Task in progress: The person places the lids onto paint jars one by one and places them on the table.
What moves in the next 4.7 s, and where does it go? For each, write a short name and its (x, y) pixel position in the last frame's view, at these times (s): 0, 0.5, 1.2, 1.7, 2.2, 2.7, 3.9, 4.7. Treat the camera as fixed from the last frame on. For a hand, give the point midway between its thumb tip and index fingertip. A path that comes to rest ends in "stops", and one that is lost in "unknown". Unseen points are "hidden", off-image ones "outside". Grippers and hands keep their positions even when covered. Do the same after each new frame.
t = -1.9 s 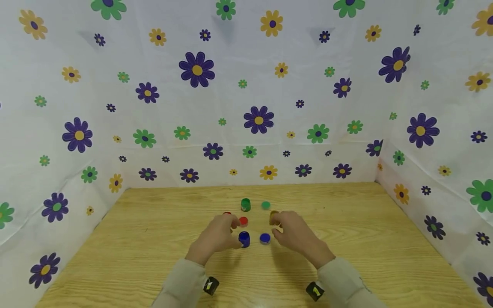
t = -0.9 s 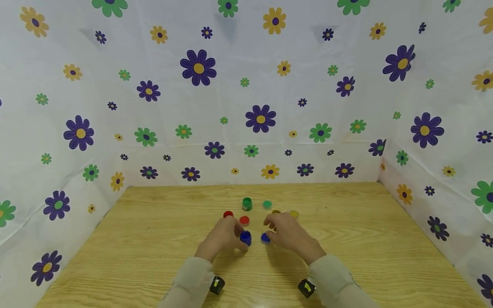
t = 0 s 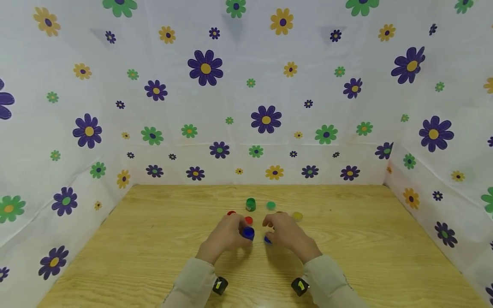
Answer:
blue jar lid: (268, 240) (269, 238) (269, 238) (270, 239) (272, 230) (269, 226) (263, 229) (261, 231)

